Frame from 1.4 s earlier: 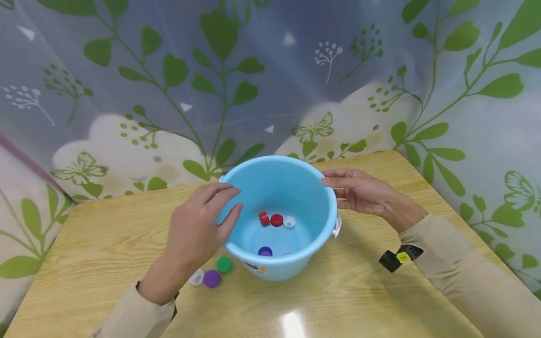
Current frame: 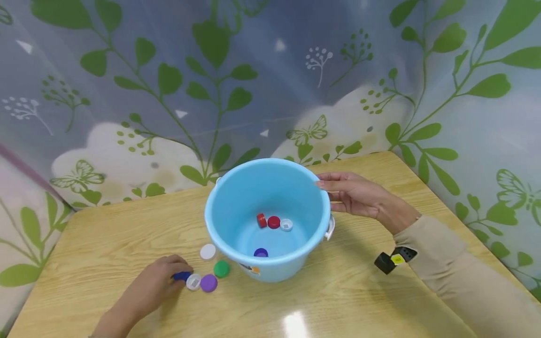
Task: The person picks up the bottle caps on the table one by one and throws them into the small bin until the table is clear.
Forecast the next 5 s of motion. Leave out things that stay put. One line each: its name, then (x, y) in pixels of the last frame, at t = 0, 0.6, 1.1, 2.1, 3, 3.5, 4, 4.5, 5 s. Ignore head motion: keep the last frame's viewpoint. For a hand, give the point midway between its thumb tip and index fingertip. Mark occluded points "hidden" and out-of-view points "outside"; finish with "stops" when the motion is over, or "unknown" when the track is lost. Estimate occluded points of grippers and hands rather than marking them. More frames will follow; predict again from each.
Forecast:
blue bottle cap: (181, 276) (173, 241) (200, 189) (294, 247) stops
left hand: (195, 272) (187, 239) (211, 191) (245, 212) (200, 199) (218, 242) (220, 249) (222, 249) (227, 247)

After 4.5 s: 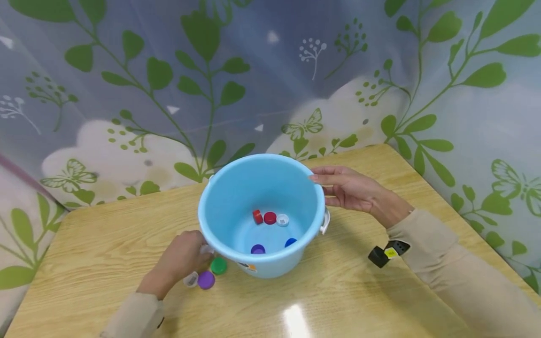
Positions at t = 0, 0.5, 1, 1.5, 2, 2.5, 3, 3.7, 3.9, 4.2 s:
plain white bottle cap: (207, 250) (209, 250) (199, 246) (170, 207) (212, 184) (249, 199) (246, 242) stops
left hand: (219, 247) (223, 244) (209, 244) (182, 206) (218, 185) (253, 199) (248, 199) (195, 226) (195, 247) (201, 271)

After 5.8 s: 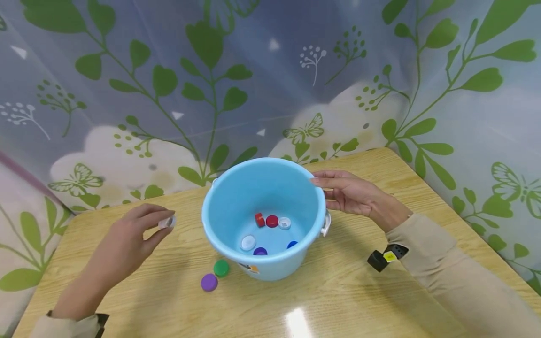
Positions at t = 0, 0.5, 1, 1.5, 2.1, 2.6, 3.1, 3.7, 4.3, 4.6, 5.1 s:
white bottle cap with printed code: (167, 223) (195, 188) (232, 189) (238, 194) (294, 235) stops
purple bottle cap: (209, 283) (209, 283) (209, 283) (209, 283) (209, 283) (209, 283) (207, 278) (205, 278) (171, 235) (169, 198) (223, 184)
left hand: (179, 221) (204, 190) (239, 192) (243, 197) (202, 194) (213, 256) (214, 274) (212, 275) (183, 230) (180, 199) (232, 186)

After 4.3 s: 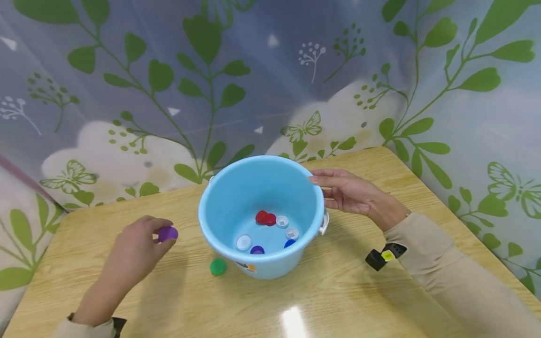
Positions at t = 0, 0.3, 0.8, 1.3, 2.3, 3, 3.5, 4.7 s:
purple bottle cap: (167, 234) (165, 197) (220, 182) (233, 192) (248, 227) stops
green bottle cap: (218, 267) (218, 267) (218, 267) (218, 267) (218, 267) (216, 265) (207, 259) (234, 204)
left hand: (179, 229) (176, 197) (229, 185) (240, 193) (213, 225) (226, 258) (218, 253) (244, 205)

